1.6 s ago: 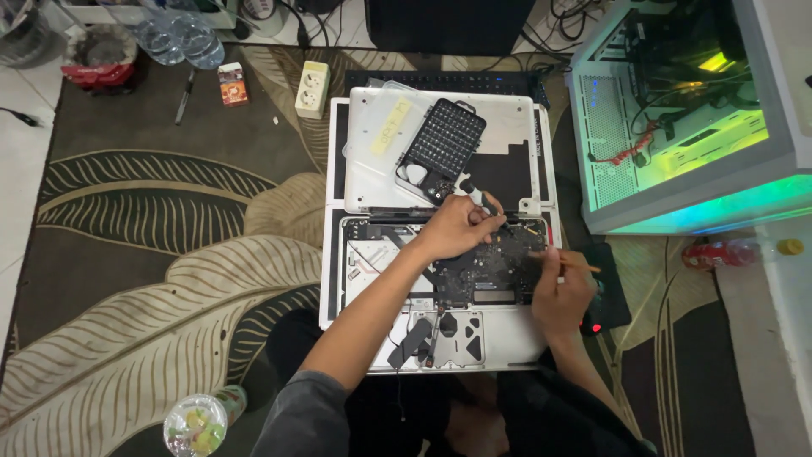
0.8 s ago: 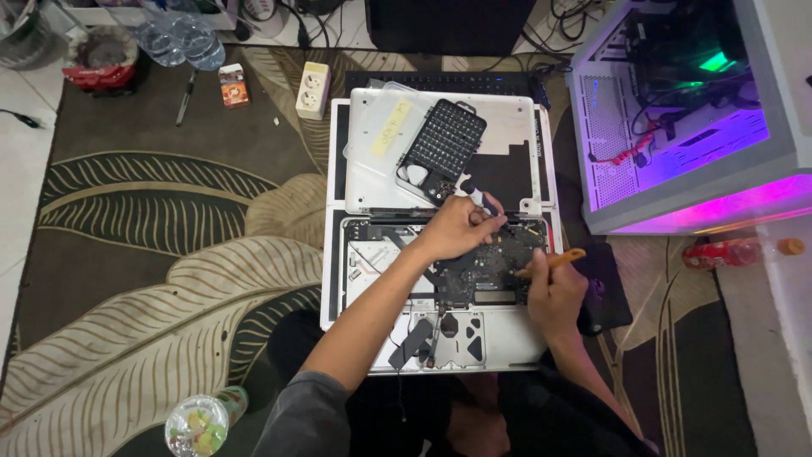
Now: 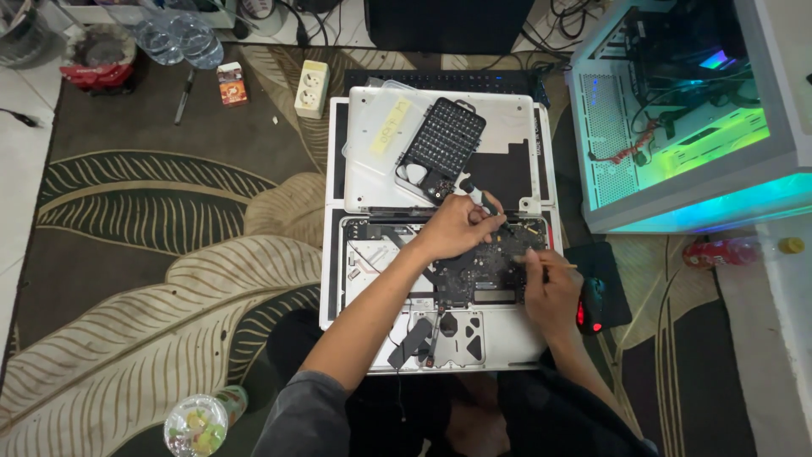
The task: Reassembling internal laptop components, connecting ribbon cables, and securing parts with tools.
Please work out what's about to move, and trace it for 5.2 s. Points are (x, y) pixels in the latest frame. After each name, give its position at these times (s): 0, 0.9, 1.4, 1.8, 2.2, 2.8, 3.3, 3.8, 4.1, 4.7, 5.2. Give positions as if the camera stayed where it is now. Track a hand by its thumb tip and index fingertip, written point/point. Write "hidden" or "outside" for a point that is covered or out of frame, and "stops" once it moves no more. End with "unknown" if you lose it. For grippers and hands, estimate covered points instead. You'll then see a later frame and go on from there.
orange-handled brush: (546, 261) (558, 265) (565, 267) (557, 258) (554, 265) (551, 267) (554, 261) (557, 259) (566, 256) (560, 260) (560, 260)
right hand: (530, 250)/(522, 267) (541, 251)/(529, 270) (552, 254)/(534, 271) (542, 246)/(528, 262) (542, 250)/(527, 272) (536, 255)/(523, 273) (541, 251)/(529, 269) (545, 245)/(532, 261) (555, 247)/(541, 268) (547, 248)/(534, 269) (550, 248)/(535, 266)

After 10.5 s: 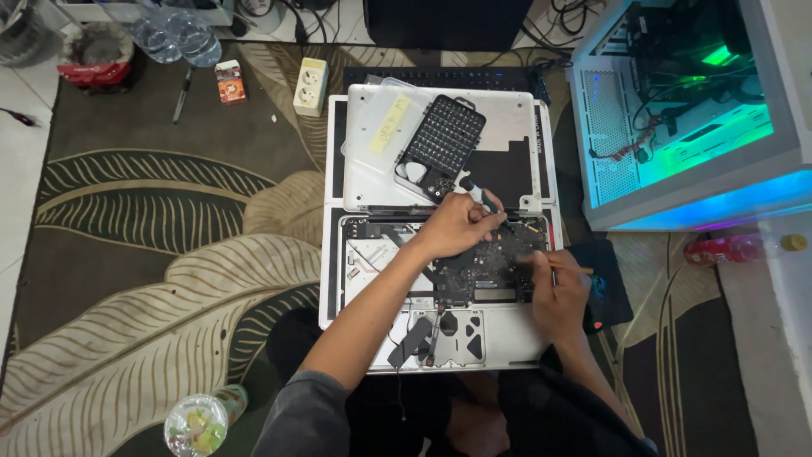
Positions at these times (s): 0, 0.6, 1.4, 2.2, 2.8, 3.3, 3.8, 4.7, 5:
orange-handled brush: (556, 264) (557, 252) (552, 255) (539, 258) (544, 256) (542, 254) (542, 254) (536, 256) (536, 255)
black and white screwdriver: (478, 194) (479, 195) (480, 195) (472, 201) (474, 198) (479, 196) (478, 194) (430, 148) (431, 148)
left hand: (497, 221)/(501, 215) (496, 219)/(502, 214) (500, 221)/(502, 215) (483, 221)/(483, 224) (485, 224)/(468, 231) (487, 224)/(471, 232) (490, 222)/(475, 227) (451, 170)/(423, 157) (454, 193)/(414, 157)
right hand: (537, 250)/(527, 265) (541, 242)/(529, 256) (533, 244)/(519, 258) (521, 249)/(510, 258) (526, 246)/(513, 260) (524, 248)/(513, 264) (527, 246)/(513, 260) (517, 251)/(507, 265) (518, 251)/(508, 264)

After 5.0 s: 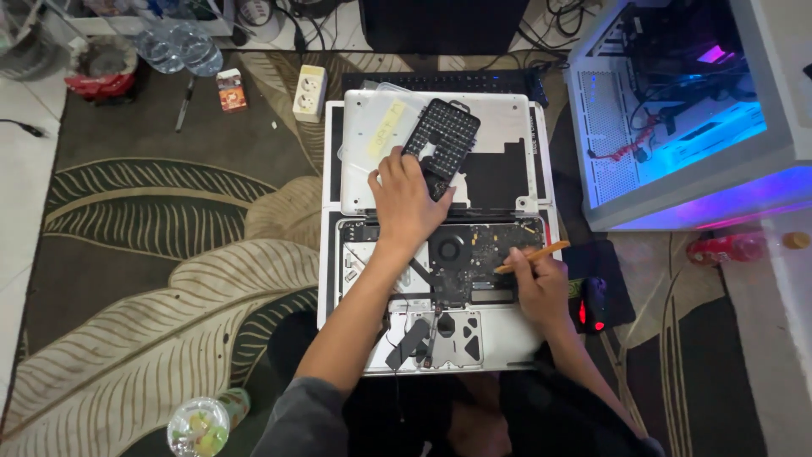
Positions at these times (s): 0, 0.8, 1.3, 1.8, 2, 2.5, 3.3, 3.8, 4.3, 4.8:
orange-handled brush: (533, 256) (529, 254) (528, 253) (549, 247) (542, 252) (533, 259) (528, 256) (529, 243) stops
black and white screwdriver: (428, 151) (404, 127) (392, 137) (545, 294) (641, 432) (647, 433) (472, 170) (445, 191) (450, 190) (450, 206)
black screwdriver bit case with clear lid: (438, 145) (433, 152) (421, 161) (414, 163) stops
left hand: (451, 195)/(411, 160) (411, 195)/(394, 129) (388, 197)/(386, 130) (568, 422)/(548, 304) outside/(647, 408) outside/(675, 418) (500, 203)/(499, 192) (473, 223)/(467, 213) (475, 224)/(470, 213) (471, 230)/(469, 229)
right hand: (516, 252)/(506, 265) (509, 251)/(501, 266) (508, 249)/(499, 264) (508, 253)/(501, 264) (511, 254)/(504, 263) (513, 247)/(501, 254) (509, 248)/(502, 273) (511, 240)/(503, 252) (515, 237)/(504, 260) (513, 234)/(500, 249)

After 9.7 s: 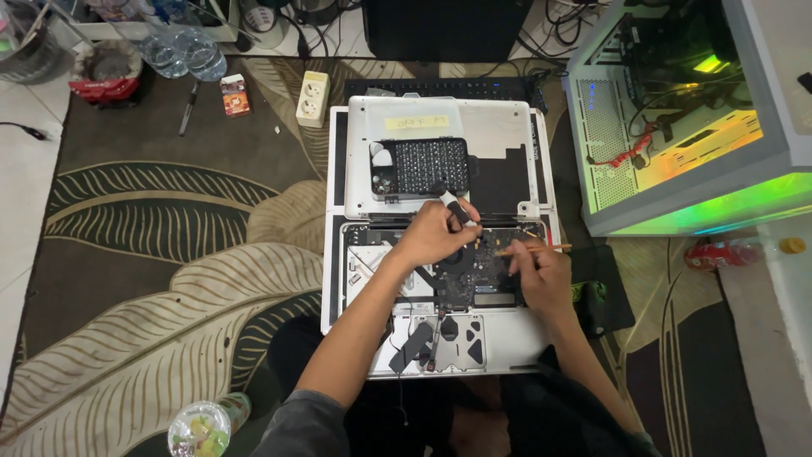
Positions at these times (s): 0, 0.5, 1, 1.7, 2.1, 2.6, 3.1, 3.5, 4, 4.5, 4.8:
orange-handled brush: (534, 250) (540, 248) (536, 249) (544, 246) (537, 247) (541, 246) (541, 247) (538, 248) (538, 250) (548, 246) (561, 241)
right hand: (517, 244)/(507, 263) (525, 239)/(516, 268) (519, 244)/(510, 252) (529, 237)/(518, 250) (520, 244)/(511, 259) (523, 238)/(513, 258) (527, 239)/(513, 246) (521, 242)/(512, 247) (518, 244)/(510, 260) (529, 235)/(523, 248) (547, 230)/(532, 245)

